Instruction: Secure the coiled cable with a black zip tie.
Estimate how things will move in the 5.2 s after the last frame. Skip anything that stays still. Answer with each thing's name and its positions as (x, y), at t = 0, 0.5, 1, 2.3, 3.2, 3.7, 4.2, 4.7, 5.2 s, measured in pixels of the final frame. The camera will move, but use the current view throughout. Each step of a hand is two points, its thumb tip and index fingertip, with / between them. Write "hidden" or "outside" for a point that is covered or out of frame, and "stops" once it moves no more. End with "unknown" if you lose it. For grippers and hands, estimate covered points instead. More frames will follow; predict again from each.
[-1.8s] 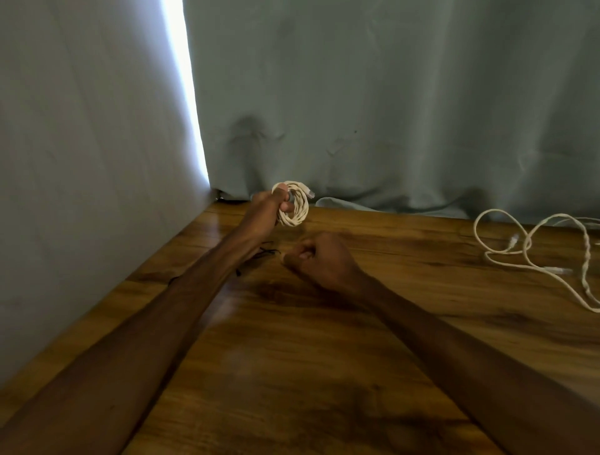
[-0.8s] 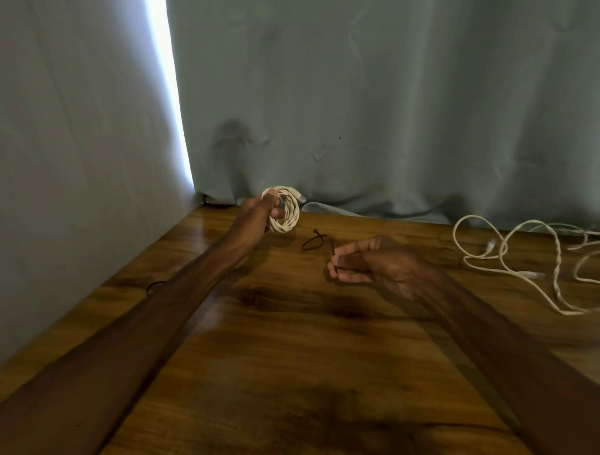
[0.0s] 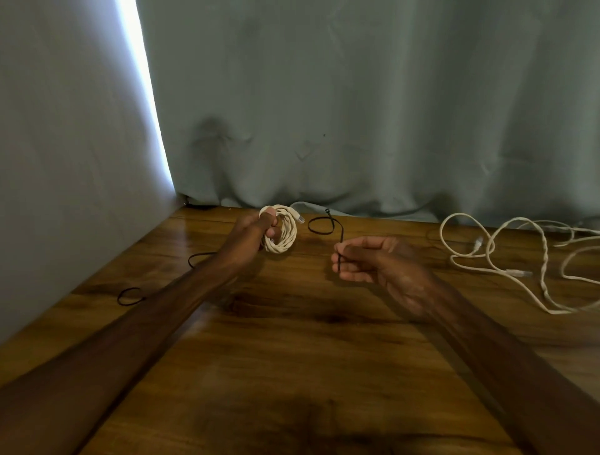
coiled white cable: (280, 229) (299, 234) (295, 232) (312, 248) (330, 243) (323, 232) (326, 233) (303, 227) (302, 238)
black zip tie: (328, 225) (313, 231) (327, 224) (331, 271) (336, 277) (323, 260) (324, 259) (312, 246) (337, 234)
left hand: (271, 209)/(277, 227) (289, 213)/(299, 230) (287, 209)/(294, 227) (316, 239)/(321, 256) (332, 249)/(325, 244) (322, 235)/(313, 233) (325, 240)/(319, 224) (305, 232)/(299, 228) (307, 228)/(308, 233)
right hand: (344, 251)/(336, 251) (336, 253)/(329, 253) (367, 240)/(363, 234) (343, 260)/(343, 272) (339, 253)/(340, 265) (332, 252)/(328, 249) (330, 253)/(324, 251) (334, 260)/(319, 264) (365, 221)/(350, 228)

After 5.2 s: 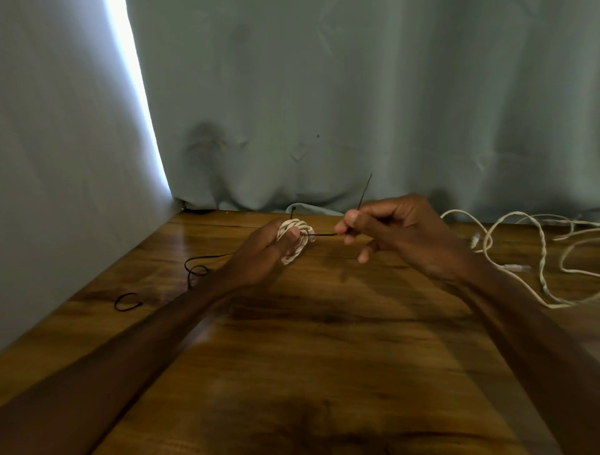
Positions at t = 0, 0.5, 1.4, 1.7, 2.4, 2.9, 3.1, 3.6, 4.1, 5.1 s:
coiled white cable: (296, 239) (309, 239) (341, 256) (343, 262) (333, 255) (327, 246) (327, 245) (316, 245) (306, 240) (315, 229)
black zip tie: (330, 234) (349, 219) (349, 223) (346, 239) (324, 243) (318, 236) (318, 234) (312, 231) (316, 243) (312, 246)
left hand: (301, 228)/(303, 234) (309, 241)/(310, 239) (335, 251)/(344, 261) (339, 251)/(349, 265) (335, 233)/(330, 258) (322, 222)/(330, 244) (317, 220)/(328, 241) (319, 215)/(329, 232) (318, 242)/(323, 243) (309, 224)/(312, 239)
right hand: (355, 220)/(341, 227) (375, 189)/(393, 167) (364, 215)/(361, 212) (352, 236)/(346, 230) (352, 276)/(331, 248) (315, 262)/(324, 230) (321, 257)/(330, 216) (320, 250)/(310, 238) (323, 263)/(330, 256) (311, 291)/(320, 280)

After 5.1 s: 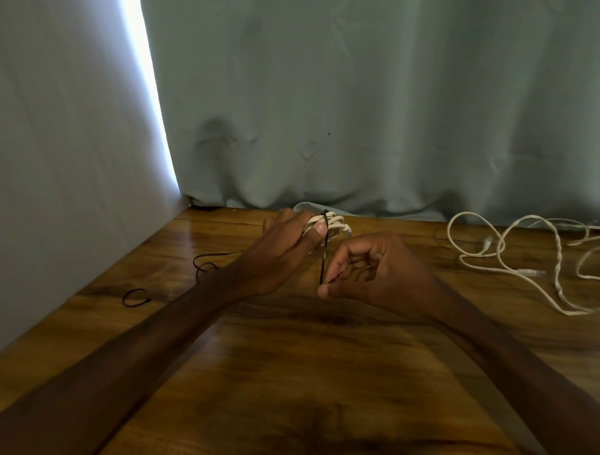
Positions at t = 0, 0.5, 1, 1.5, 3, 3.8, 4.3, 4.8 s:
coiled white cable: (328, 228) (331, 238) (336, 245) (329, 248) (340, 265) (358, 270) (366, 277) (349, 264)
black zip tie: (325, 246) (347, 253) (356, 257) (352, 247) (365, 221) (364, 236) (375, 240) (353, 239)
left hand: (322, 223)/(325, 238) (337, 247)/(328, 239) (342, 257)/(326, 246) (347, 251)/(334, 242) (345, 238)/(342, 240) (368, 244)/(363, 245) (379, 251)/(373, 239) (357, 230)/(348, 252)
right hand: (324, 291)/(333, 280) (352, 236)/(346, 222) (354, 246)/(350, 242) (352, 231)/(347, 239) (392, 188)/(389, 180) (361, 244)/(360, 243) (364, 254)/(351, 252) (357, 240)/(347, 248)

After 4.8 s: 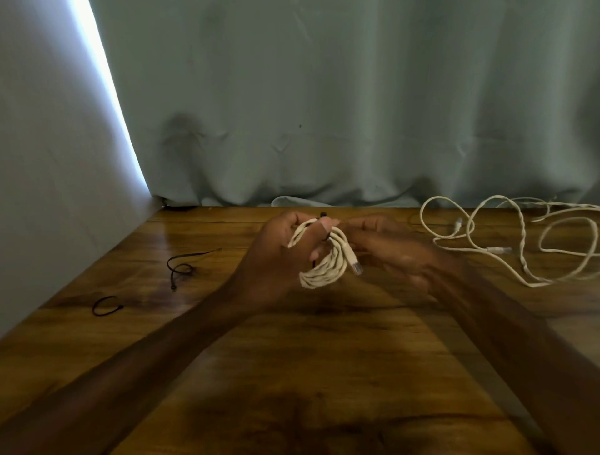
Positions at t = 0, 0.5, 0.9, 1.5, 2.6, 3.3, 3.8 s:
coiled white cable: (323, 254) (300, 233) (307, 234) (289, 235) (289, 252) (299, 249) (294, 250)
black zip tie: (326, 229) (303, 214) (312, 214) (297, 224) (289, 224) (310, 227) (306, 235)
left hand: (328, 220)/(321, 243) (302, 199)/(313, 222) (311, 199)/(319, 217) (292, 205)/(290, 212) (288, 209)/(287, 220) (308, 217)/(307, 224) (306, 217)/(301, 225)
right hand: (331, 230)/(321, 239) (307, 233)/(288, 237) (310, 227)/(299, 238) (312, 234)/(305, 245) (311, 227)/(307, 213) (321, 218)/(311, 216) (327, 226)/(314, 219)

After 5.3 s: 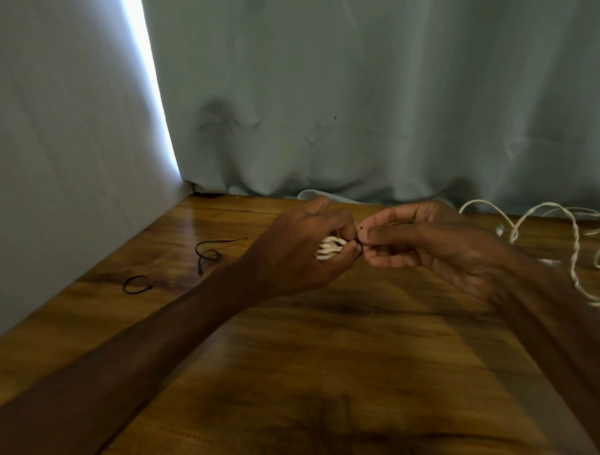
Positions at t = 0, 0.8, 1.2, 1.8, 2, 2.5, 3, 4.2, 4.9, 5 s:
coiled white cable: (331, 249) (339, 267) (352, 264) (346, 281) (341, 278) (386, 325) (338, 267) (330, 290) (348, 282) (348, 282)
black zip tie: (358, 246) (356, 241) (370, 229) (362, 241) (352, 245) (415, 281) (356, 224) (331, 259) (351, 251) (350, 251)
left hand: (357, 244)/(347, 240) (353, 228)/(349, 248) (369, 244)/(367, 244) (357, 254)/(350, 280) (355, 251)/(345, 272) (401, 290)/(408, 305) (345, 238)/(357, 247) (327, 252)/(338, 271) (346, 239)/(343, 271) (344, 238)/(341, 271)
right hand: (370, 241)/(359, 235) (378, 211)/(371, 215) (384, 209)/(377, 211) (375, 218)/(370, 218) (355, 227)/(351, 227) (401, 218)/(395, 217) (362, 233)/(356, 225) (337, 252)/(335, 253) (355, 240)/(355, 234) (354, 242)/(353, 234)

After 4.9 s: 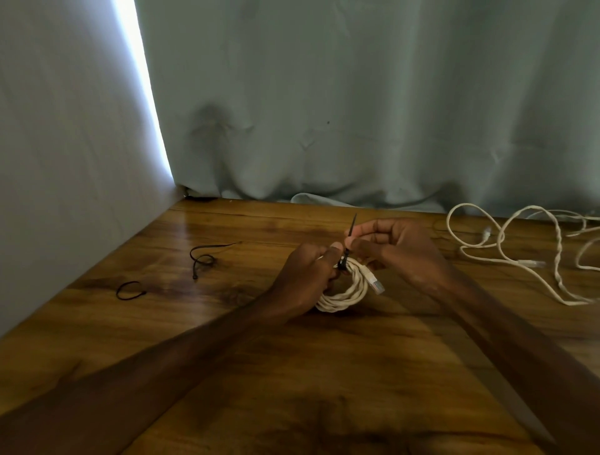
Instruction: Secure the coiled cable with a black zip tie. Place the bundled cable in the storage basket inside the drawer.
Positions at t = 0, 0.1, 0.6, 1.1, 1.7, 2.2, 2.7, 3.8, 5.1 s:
coiled white cable: (343, 285) (342, 285) (342, 283) (341, 281) (340, 278) (339, 276) (336, 262) outside outside
black zip tie: (345, 254) (344, 255) (345, 255) (343, 254) (344, 252) (344, 250) (337, 235) outside outside
left hand: (340, 243)/(338, 275) (339, 242)/(336, 274) (340, 240)/(333, 275) (340, 237)/(333, 272) (335, 230)/(339, 264) (332, 230)/(343, 259) (321, 220)/(333, 227) (576, 375)/(588, 401) outside
right hand: (350, 244)/(349, 238) (348, 246)/(348, 238) (353, 242)/(351, 239) (352, 237)/(348, 238) (352, 233)/(348, 238) (354, 224)/(347, 236) (337, 264)/(336, 250) outside outside

